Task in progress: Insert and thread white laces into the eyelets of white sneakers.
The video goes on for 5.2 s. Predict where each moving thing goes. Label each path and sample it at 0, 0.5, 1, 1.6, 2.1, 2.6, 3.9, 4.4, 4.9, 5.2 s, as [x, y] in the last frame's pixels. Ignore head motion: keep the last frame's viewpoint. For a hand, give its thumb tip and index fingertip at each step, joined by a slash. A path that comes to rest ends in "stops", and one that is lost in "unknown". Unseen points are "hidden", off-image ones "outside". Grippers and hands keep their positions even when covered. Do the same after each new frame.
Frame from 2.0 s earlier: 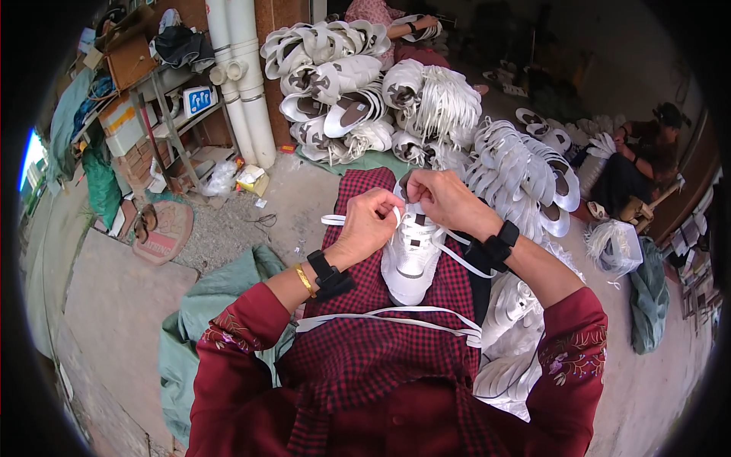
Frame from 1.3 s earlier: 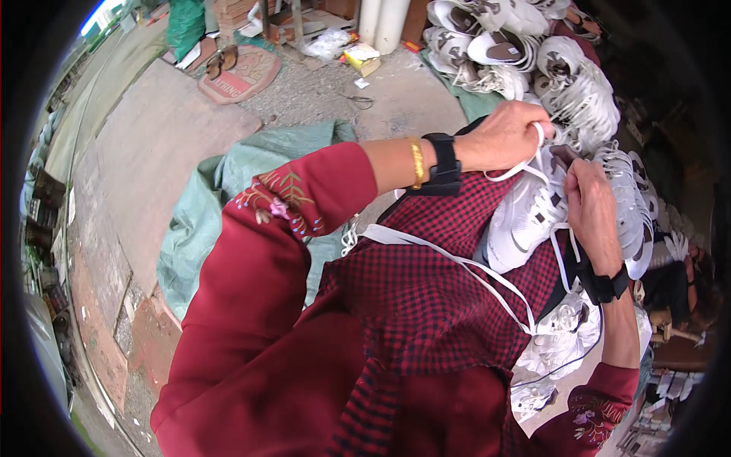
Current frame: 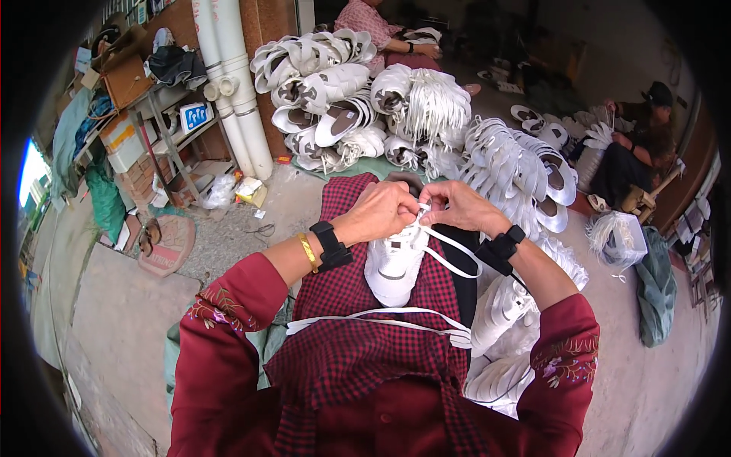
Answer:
left hand: [408, 217]/[408, 215] [403, 199]/[406, 197] [410, 216]/[409, 213] [251, 174]/[253, 171] [363, 210]/[373, 197] [324, 198]/[327, 185] [408, 207]/[415, 204] [411, 206]/[421, 203] [363, 163]/[364, 161] [338, 179]/[340, 174]
right hand: [422, 224]/[425, 209] [422, 225]/[424, 209] [422, 224]/[425, 208] [426, 207]/[422, 203] [449, 207]/[447, 200] [484, 216]/[481, 209] [429, 214]/[434, 209] [425, 213]/[432, 198] [428, 198]/[426, 199] [450, 218]/[435, 195]

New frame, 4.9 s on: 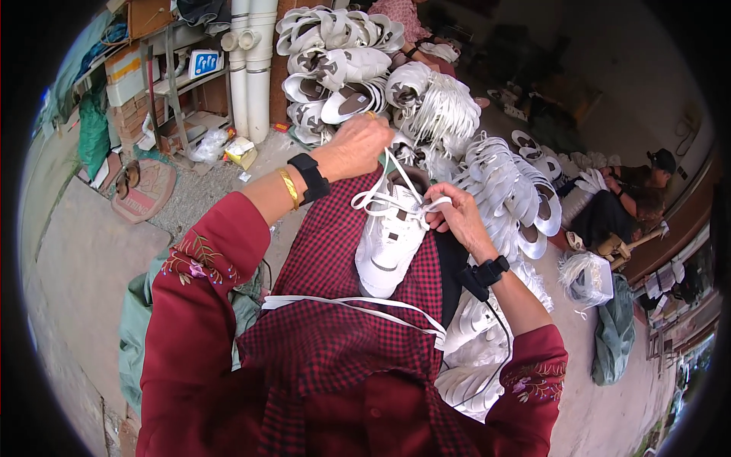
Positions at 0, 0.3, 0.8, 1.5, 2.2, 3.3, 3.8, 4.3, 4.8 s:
white sneaker upper: [392, 238] [393, 235] [389, 240] [390, 241] [393, 232] [378, 253] [371, 262] [389, 246] [386, 248]
stack of laced white sneaker uppers: hidden hidden hidden hidden hidden [421, 204] [391, 232] [475, 181] [481, 195]
left hand: [377, 149]/[377, 147] [350, 158]/[353, 154] [383, 188]/[381, 188] [380, 193]/[378, 186] [368, 178]/[371, 177] [384, 171]/[393, 167] [369, 180]/[376, 177] [405, 197]/[392, 202] [402, 217]/[396, 207]
right hand: [432, 199]/[428, 199] [449, 222]/[440, 197] [408, 191]/[398, 176] [398, 202]/[394, 176] [468, 199]/[470, 195] [447, 181]/[451, 170] [409, 227]/[411, 199] [505, 192]/[501, 176] [514, 206]/[507, 193]

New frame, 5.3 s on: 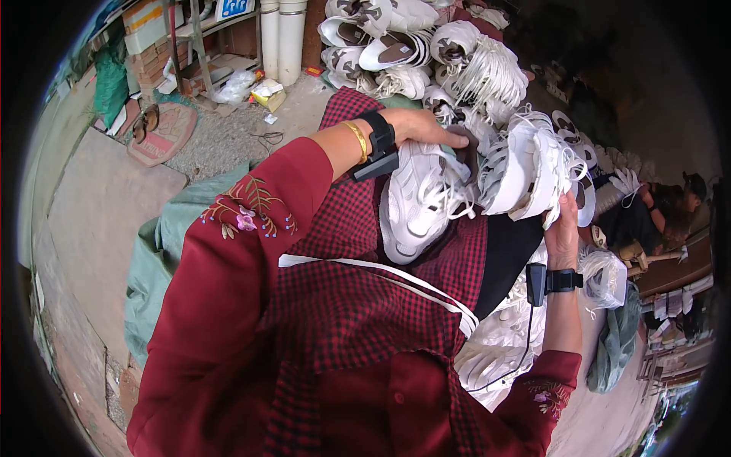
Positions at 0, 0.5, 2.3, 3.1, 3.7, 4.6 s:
stack of laced white sneaker uppers: [528, 169] [428, 194] [442, 180] stops
bundle of white laces: [388, 272] [388, 272] [395, 106] [436, 198] [423, 210] [385, 236]
loose white lace: hidden hidden [252, 272] [252, 272] [265, 267] [402, 201]
left hand: [469, 147]/[440, 150] [322, 237]/[323, 227] [223, 90]/[232, 120] [248, 258]/[252, 251] [260, 260]/[263, 260] [392, 168]/[404, 165]
right hand: [561, 189]/[553, 173] [462, 179]/[473, 157] [628, 226]/[618, 221] [606, 221]/[598, 234] [547, 273]/[543, 281] [404, 224]/[402, 215]

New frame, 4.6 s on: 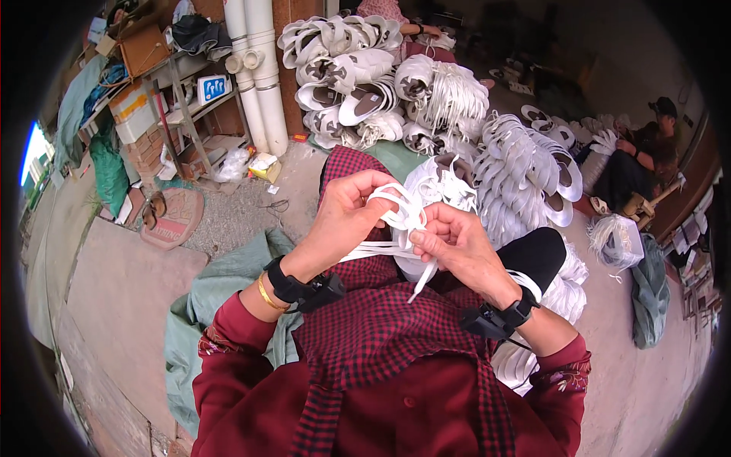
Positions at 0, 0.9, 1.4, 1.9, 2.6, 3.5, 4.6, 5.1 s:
loose white lace: [405, 215] [439, 234] [433, 252] [439, 252] [437, 237] [413, 240] [408, 227] [420, 217]
left hand: [392, 198]/[400, 193] [418, 236]/[417, 223] [422, 253]/[418, 245] [422, 245]/[427, 237] [425, 210]/[422, 204] [400, 233]/[399, 223] [395, 204]/[391, 199] [403, 187]/[400, 180]
right hand: [413, 237]/[410, 232] [447, 225]/[444, 227] [436, 250]/[435, 231] [442, 246]/[440, 231] [436, 219]/[436, 206] [435, 214]/[427, 218] [434, 221]/[422, 225] [428, 210]/[420, 212]

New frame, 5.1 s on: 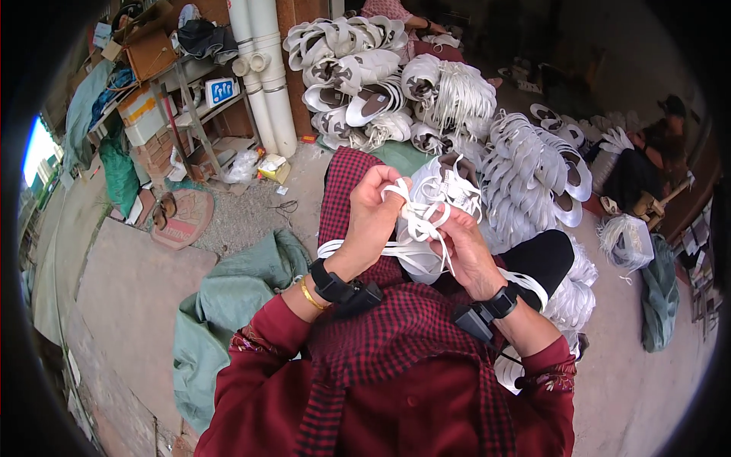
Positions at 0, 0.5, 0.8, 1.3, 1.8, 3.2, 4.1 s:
bundle of white laces: [400, 249] [400, 249] [400, 249] [400, 249] [400, 249] [432, 255] [442, 257]
loose white lace: [420, 217] [415, 221] [415, 214] [385, 215] [445, 249] [477, 259] [477, 240]
left hand: [405, 187]/[401, 180] [375, 189]/[378, 179] [365, 197]/[363, 206] [262, 213]/[262, 215] [311, 227]/[316, 203] [383, 254]/[378, 243] [387, 240]/[381, 239]
right hand: [431, 210]/[423, 212] [437, 210]/[430, 218] [472, 186]/[466, 201] [523, 221]/[518, 246] [492, 221]/[473, 244] [575, 249]/[567, 260] [588, 232]/[580, 240]

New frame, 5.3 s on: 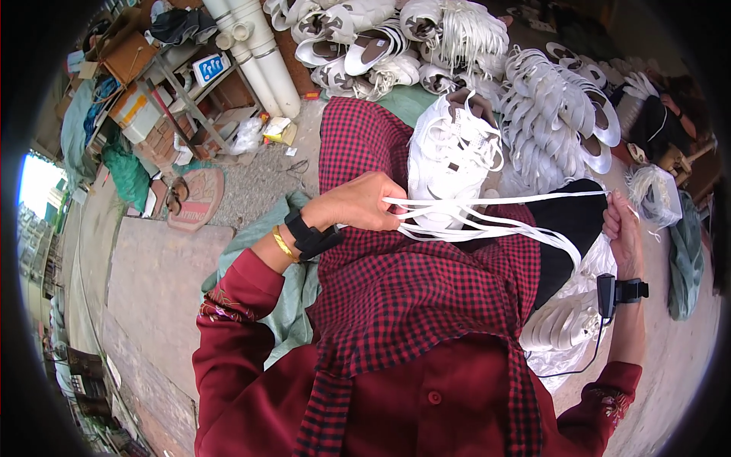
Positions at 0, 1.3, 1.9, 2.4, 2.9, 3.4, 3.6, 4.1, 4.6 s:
bundle of white laces: [457, 224] [456, 233] [453, 231] [437, 108] outside outside [482, 12] [463, 103] [472, 87]
left hand: [397, 226]/[393, 219] [400, 214]/[392, 214] [390, 229]/[382, 228] [406, 61]/[399, 97] outside outside/[414, 11] [382, 23]/[394, 56] [468, 63]/[431, 92] [458, 29]/[454, 58]
right hand: [617, 192]/[608, 200] [614, 199]/[604, 206] [614, 203]/[606, 208] [638, 157]/[627, 148] outside outside/[590, 5] [592, 21]/[598, 45] [451, 57]/[429, 89] [430, 53]/[418, 73]

